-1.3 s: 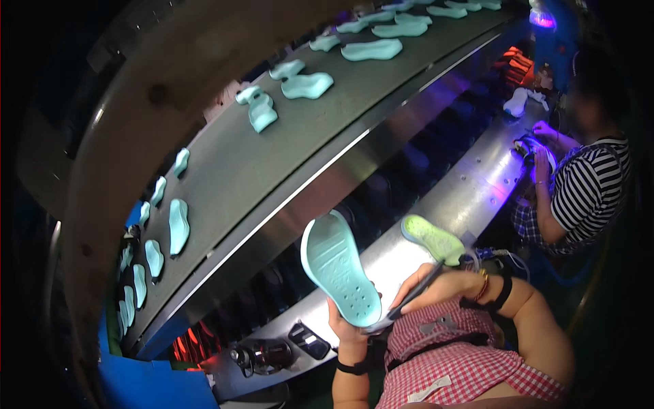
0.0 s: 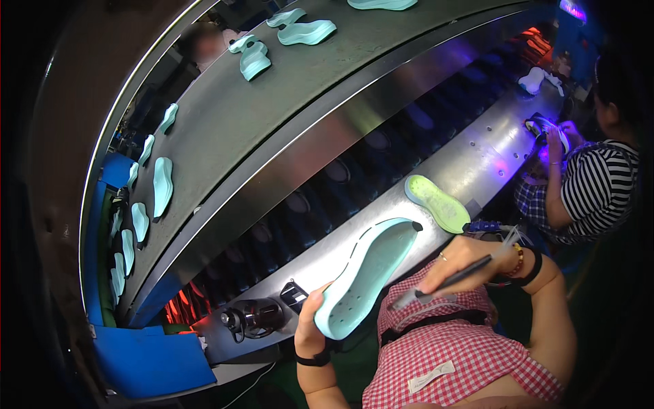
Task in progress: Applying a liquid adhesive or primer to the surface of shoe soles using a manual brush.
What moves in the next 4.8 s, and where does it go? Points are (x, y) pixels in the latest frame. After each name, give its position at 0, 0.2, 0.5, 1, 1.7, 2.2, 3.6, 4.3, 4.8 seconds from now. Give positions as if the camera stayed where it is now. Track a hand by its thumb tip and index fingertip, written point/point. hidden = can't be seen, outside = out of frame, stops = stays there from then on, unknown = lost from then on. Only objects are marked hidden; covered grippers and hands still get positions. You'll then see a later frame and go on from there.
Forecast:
light blue shoe sole: (366, 276) (345, 280) (353, 271) (342, 275) (340, 239) (343, 234) (384, 248) (375, 242) (202, 139)
black-handled glue brush: (448, 281) (425, 277) (406, 292) (416, 267) (418, 276) (421, 273) (428, 263) (412, 264) (443, 210)
left hand: (311, 293)/(339, 278) (305, 275)/(346, 251) (310, 275)/(344, 246) (293, 283)/(328, 244) (321, 276)/(339, 242) (319, 271)/(339, 241) (358, 264)/(375, 251) (353, 255)/(371, 242) (184, 183)/(199, 160)
right hand: (443, 294)/(430, 288) (426, 289)/(415, 279) (399, 298)/(394, 291) (408, 283)/(398, 271) (406, 289)/(394, 283) (413, 289)/(400, 283) (423, 279)/(409, 277) (404, 270)/(395, 261) (451, 211)/(441, 206)

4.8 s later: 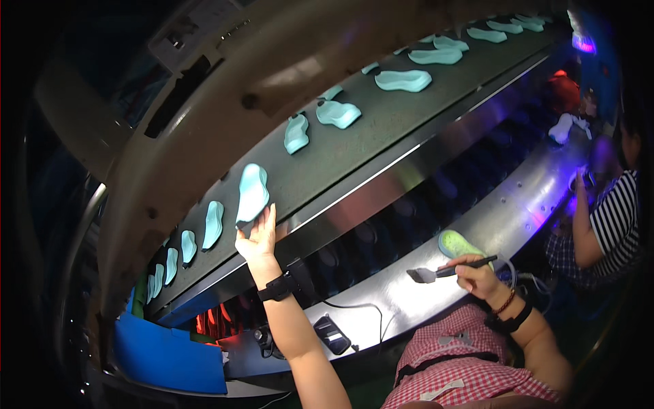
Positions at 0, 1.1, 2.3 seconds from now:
black-handled glue brush: (452, 270) (460, 263) (438, 265)
light blue shoe sole: (296, 134) hidden (380, 298)
left hand: (235, 225)/(250, 208) (339, 144)/(329, 123) (342, 302)/(374, 286)
right hand: (459, 270)/(451, 266) (464, 263)/(459, 261) (437, 268)/(432, 263)

